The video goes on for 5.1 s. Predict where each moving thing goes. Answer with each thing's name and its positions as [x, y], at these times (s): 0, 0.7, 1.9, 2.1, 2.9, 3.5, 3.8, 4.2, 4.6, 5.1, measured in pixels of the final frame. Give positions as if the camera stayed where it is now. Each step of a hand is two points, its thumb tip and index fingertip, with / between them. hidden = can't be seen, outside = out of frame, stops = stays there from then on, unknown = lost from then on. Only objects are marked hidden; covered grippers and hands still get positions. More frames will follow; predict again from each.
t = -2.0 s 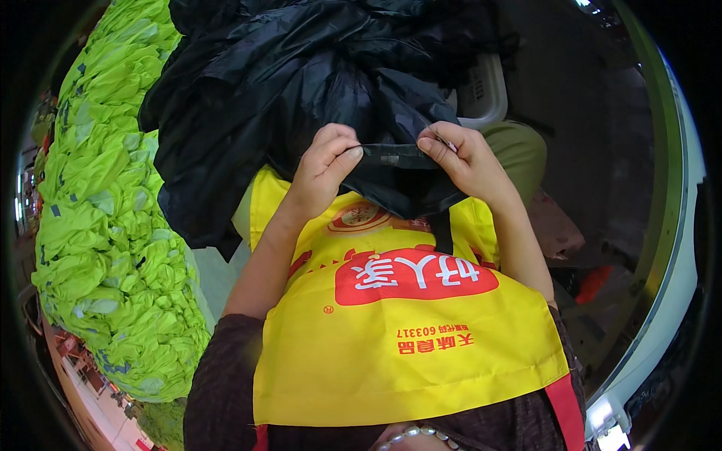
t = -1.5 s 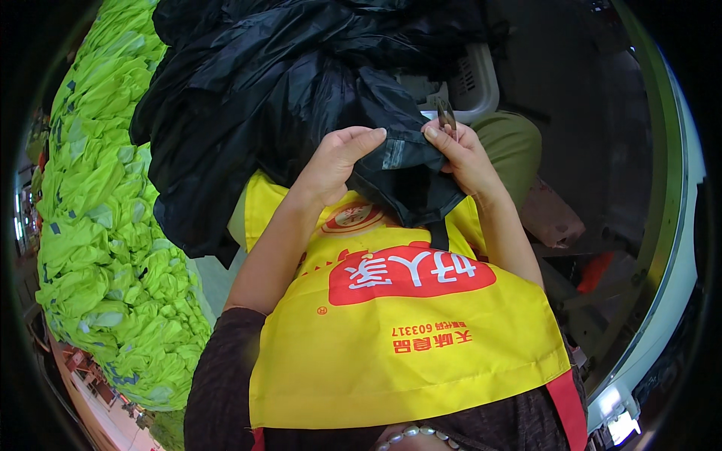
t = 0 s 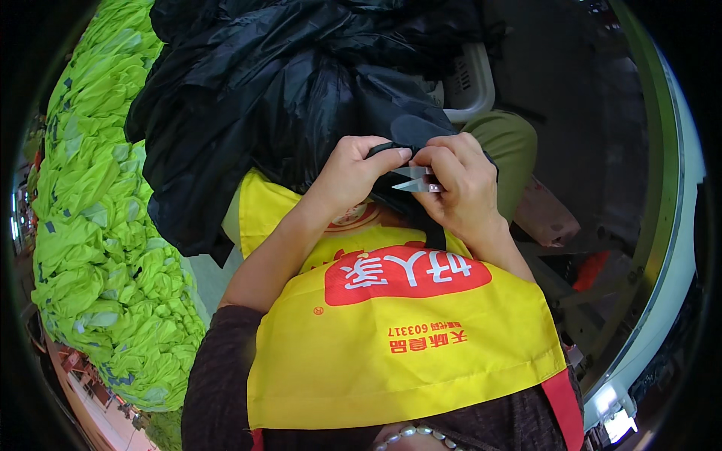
small thread snips: [420, 180] [443, 154] [432, 139] [416, 142] [371, 153] [375, 147] [397, 124] [416, 102] [441, 115] [496, 150]
black nylon garment: [400, 152] [404, 171] [365, 167] [339, 162] [342, 147] [342, 147] [342, 147] [342, 147] [342, 147] hidden
black nylon garment: hidden hidden hidden hidden [378, 89] [356, 70] [364, 99] [384, 119] [470, 61] [341, 138]
left hand: [403, 153]/[407, 160] [391, 143]/[396, 151] [329, 204]/[323, 203] [304, 196]/[298, 193] [375, 98]/[385, 81] [358, 63]/[353, 67] [355, 95]/[344, 90] [356, 158]/[350, 145] [345, 85]/[345, 68] [348, 94]/[369, 76]
right hand: [426, 169]/[427, 158] [447, 170]/[448, 146] [417, 137]/[415, 126] [372, 128]/[364, 118] [366, 138]/[352, 141] [369, 134]/[354, 137] [387, 114]/[373, 120] [400, 99]/[407, 107] [418, 129]/[417, 116] [461, 157]/[455, 136]

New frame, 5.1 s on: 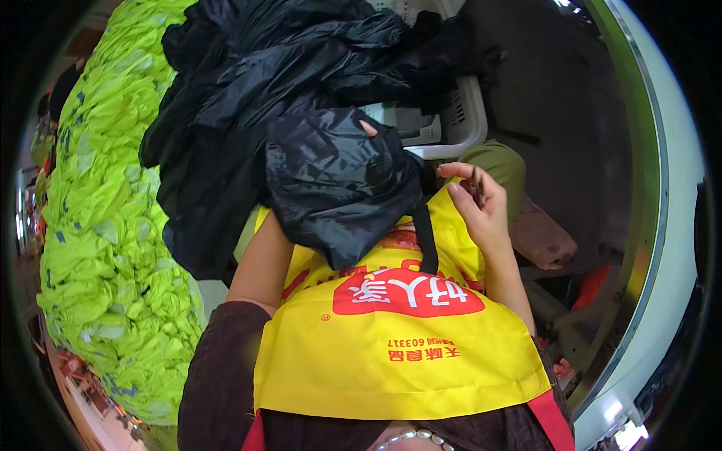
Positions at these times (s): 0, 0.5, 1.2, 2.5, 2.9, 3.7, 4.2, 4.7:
small thread snips: [476, 186] [363, 209] [440, 195] [410, 223] [437, 207] [425, 218] [491, 174] [432, 253]
black nylon garment: [338, 180] [336, 175] [372, 216] [384, 244] [397, 233] [393, 235] [401, 235] [381, 235]
left hand: [344, 141]/[363, 123] [327, 155]/[341, 142] [347, 200]/[350, 205] [396, 195]/[401, 202] [397, 189]/[401, 197] [398, 191]/[406, 200] [387, 205]/[396, 206] [348, 238]/[350, 240]
right hand: [444, 194]/[440, 175] [360, 213]/[352, 197] [420, 210]/[420, 183] [410, 228]/[410, 213] [446, 217]/[442, 190] [430, 227]/[429, 201] [464, 170]/[456, 172] [427, 233]/[426, 227]

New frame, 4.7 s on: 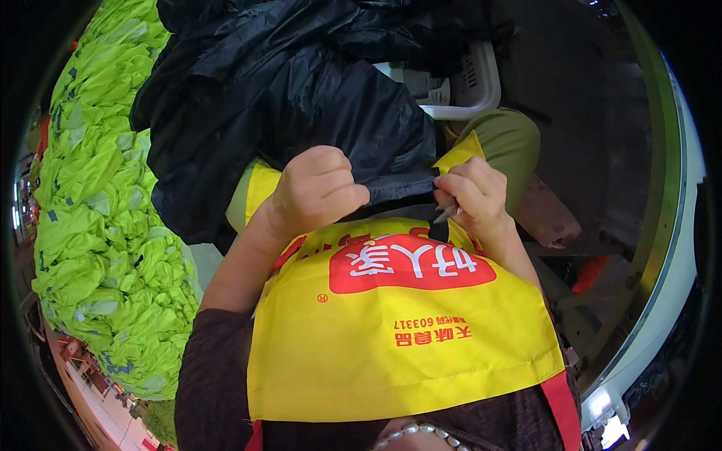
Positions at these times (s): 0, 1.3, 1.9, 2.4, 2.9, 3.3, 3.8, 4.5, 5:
small thread snips: [447, 213] [434, 117] [463, 112] [435, 79] [472, 122] [447, 145] [463, 121] [420, 126] [468, 116]
black nylon garment: [395, 186] [402, 68] [402, 68] hidden hidden hidden hidden hidden hidden
black nylon garment: hidden [388, 27] [371, 37] [389, 135] [393, 143] [392, 144] [386, 134] [382, 143] [393, 142]
left hand: [353, 192]/[357, 193] [410, 57]/[419, 41] [314, 73]/[314, 74] [362, 184]/[366, 153] [357, 169]/[354, 161] [357, 168]/[362, 127] [357, 92]/[367, 104] [376, 113]/[379, 114] [383, 115]/[382, 112]
right hand: [441, 191]/[441, 183] [420, 120]/[416, 119] [475, 90]/[460, 94] [434, 71]/[411, 75] [457, 138]/[448, 117] [434, 153]/[428, 139] [444, 134]/[440, 133] [396, 133]/[400, 117] [437, 116]/[440, 116]

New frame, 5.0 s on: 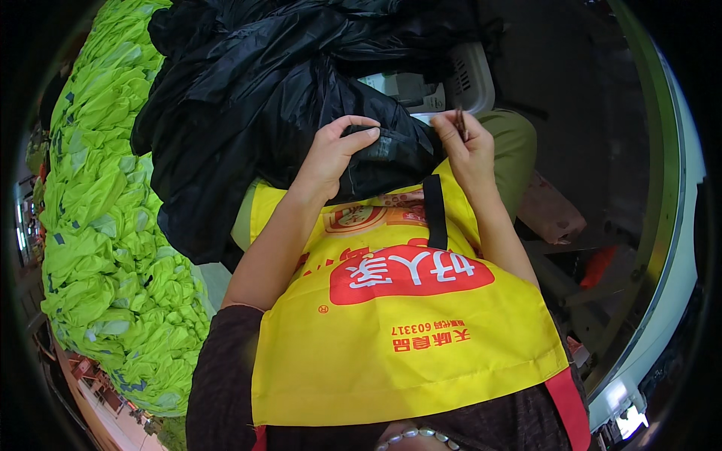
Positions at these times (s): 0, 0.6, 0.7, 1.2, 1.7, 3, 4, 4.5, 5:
small thread snips: [460, 124] [421, 161] [436, 155] [436, 160] [413, 146] [441, 175] [436, 130] [521, 108] [513, 116]
black nylon garment: [389, 156] [384, 170] [386, 169] [385, 158] [383, 160] [391, 158] [364, 129] [433, 72] [433, 72]
black nylon garment: hidden hidden hidden hidden hidden hidden [433, 19] [456, 17] [433, 34]
left hand: [376, 130]/[376, 126] [394, 156]/[392, 148] [395, 151]/[393, 148] [382, 133]/[384, 136] [388, 134]/[389, 137] [355, 179]/[362, 178] [352, 215]/[350, 215] [455, 62]/[454, 48] outside
right hand: [430, 127]/[433, 126] [414, 159]/[417, 151] [417, 157]/[422, 150] [439, 177]/[434, 162] [419, 160]/[420, 135] [437, 167]/[436, 160] [434, 134]/[429, 129] [524, 116]/[501, 106] [524, 104]/[509, 94]

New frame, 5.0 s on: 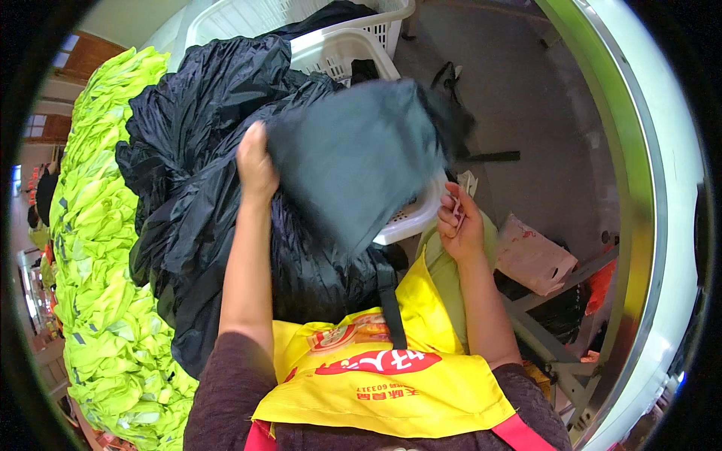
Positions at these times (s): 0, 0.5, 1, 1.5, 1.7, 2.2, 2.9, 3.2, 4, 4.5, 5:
small thread snips: [455, 206] [380, 294] [388, 320] [406, 313] [459, 274] [359, 308] [369, 326] [374, 335] [380, 302] [390, 283] [378, 330]
black nylon garment: [355, 158] [337, 321] [334, 344] [324, 371] [297, 348] [292, 351] [287, 333] [317, 332] [328, 370] [333, 359] [328, 372]
left hand: [271, 133]/[279, 133] [314, 317]/[310, 301] [328, 301]/[329, 296] [279, 336]/[284, 342] [241, 345]/[237, 344] [233, 328]/[227, 319] [313, 363]/[298, 324] [329, 342]/[288, 301] [310, 344]/[315, 343] [312, 327]/[325, 327] [328, 326]/[340, 326]
right hand: [463, 190]/[447, 184] [374, 298]/[376, 305] [370, 351]/[366, 307] [406, 300]/[396, 299] [443, 267]/[440, 263] [354, 315]/[349, 301] [356, 334]/[352, 334] [346, 354]/[348, 346] [368, 323]/[367, 316] [376, 301]/[376, 297] [364, 327]/[359, 318]

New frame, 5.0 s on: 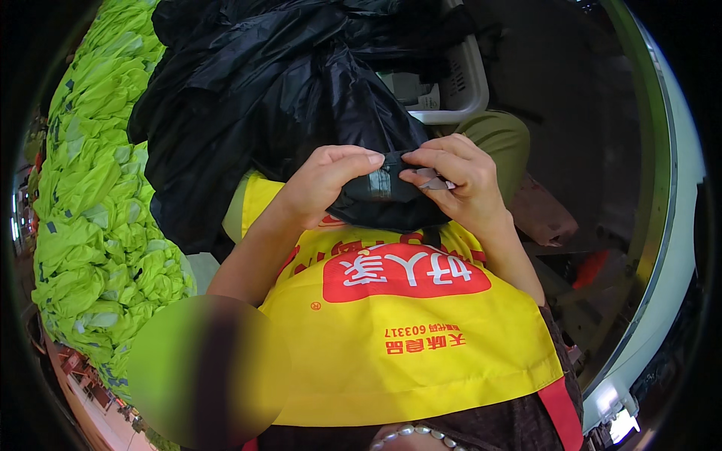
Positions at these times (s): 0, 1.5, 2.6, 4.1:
small thread snips: [435, 180] [427, 180] [437, 173] [461, 162]
black nylon garment: [386, 194] [394, 193] [400, 196] [406, 194]
left hand: [376, 161]/[388, 168] [387, 152]/[399, 166] [390, 153]/[407, 172] [394, 155]/[412, 175]
right hand: [417, 176]/[419, 158] [434, 186]/[437, 169] [440, 188]/[445, 170] [427, 188]/[442, 155]

